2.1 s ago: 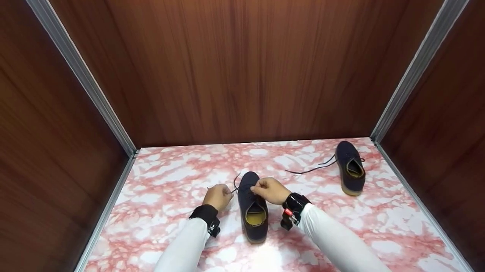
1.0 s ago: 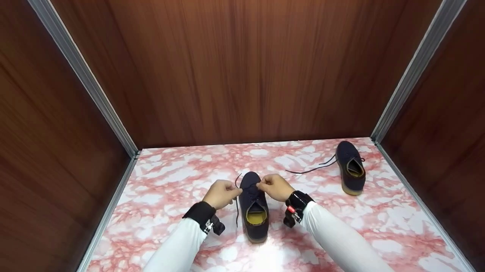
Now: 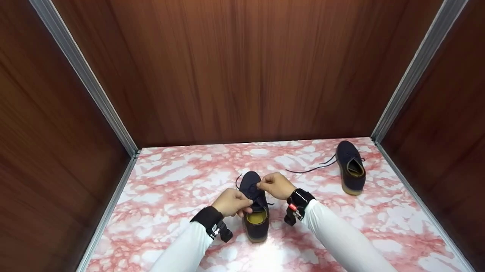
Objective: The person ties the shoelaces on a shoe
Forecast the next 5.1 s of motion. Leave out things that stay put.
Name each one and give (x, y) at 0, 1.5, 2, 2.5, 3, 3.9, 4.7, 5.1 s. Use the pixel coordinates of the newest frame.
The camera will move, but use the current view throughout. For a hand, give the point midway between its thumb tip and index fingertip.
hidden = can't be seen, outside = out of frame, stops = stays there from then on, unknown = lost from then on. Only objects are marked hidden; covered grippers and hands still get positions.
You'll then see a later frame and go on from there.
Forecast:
left hand: (255, 201) (256, 185) (253, 186) (253, 186) (253, 189) (248, 197) (251, 195) (255, 197)
right hand: (264, 185) (263, 185) (262, 198) (260, 209) (261, 205) (270, 197) (278, 189) (273, 191)

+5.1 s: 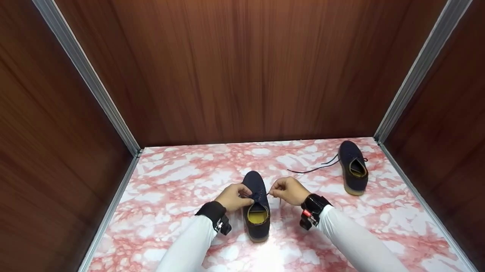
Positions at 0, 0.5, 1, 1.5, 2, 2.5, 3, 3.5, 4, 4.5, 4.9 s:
right hand: (274, 191) (271, 192) (264, 189) (260, 192) stops

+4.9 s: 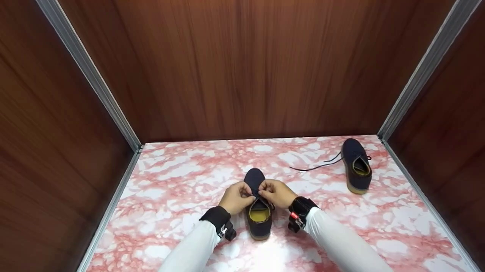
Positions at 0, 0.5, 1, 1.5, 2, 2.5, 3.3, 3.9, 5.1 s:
left hand: (256, 194) (256, 194) (253, 186) (257, 189) (257, 190) (256, 190) (255, 188) (254, 189) (245, 186)
right hand: (263, 191) (264, 190) (265, 193) (266, 192) (265, 192) (266, 192) (269, 193) (258, 204) (276, 186)

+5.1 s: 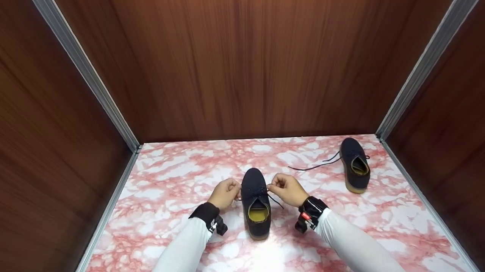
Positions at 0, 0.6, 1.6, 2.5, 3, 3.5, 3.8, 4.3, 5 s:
left hand: (244, 185) (242, 188) (245, 185) (242, 190) (241, 190) (240, 190) (240, 190) (236, 190) (236, 196)
right hand: (275, 186) (279, 187) (281, 187) (281, 192) (285, 190) (284, 190) (286, 189) (290, 188) (293, 191)

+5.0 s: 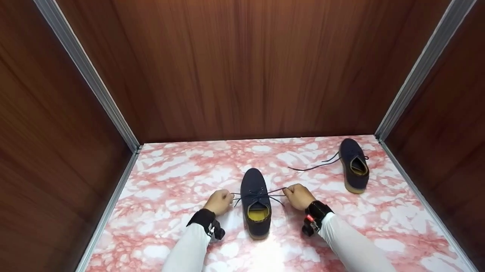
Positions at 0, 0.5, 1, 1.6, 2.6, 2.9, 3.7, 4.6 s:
navy lace-up shoe with yellow lining: (256, 204) (256, 203) (255, 204) (256, 204) (255, 203) (255, 203) (245, 184) (229, 164)
left hand: (235, 196) (237, 198) (240, 198) (237, 196) (252, 208) (251, 209) (244, 186) (228, 168)
right hand: (292, 191) (290, 193) (288, 192) (286, 192) (270, 207) (268, 207) (258, 181) (243, 170)

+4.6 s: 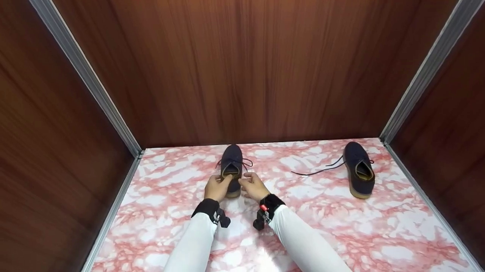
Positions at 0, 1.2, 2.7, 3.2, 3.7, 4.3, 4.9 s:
navy lace-up shoe with yellow lining: (359, 169) (359, 169) (359, 169) (359, 169) (344, 175) (311, 189) (287, 201)
left hand: (230, 174) (230, 173) (271, 184) (283, 188) (298, 194) (297, 199) (287, 202)
right hand: (245, 175) (262, 177) (372, 163) (377, 170) (362, 176) (326, 191) (300, 204)

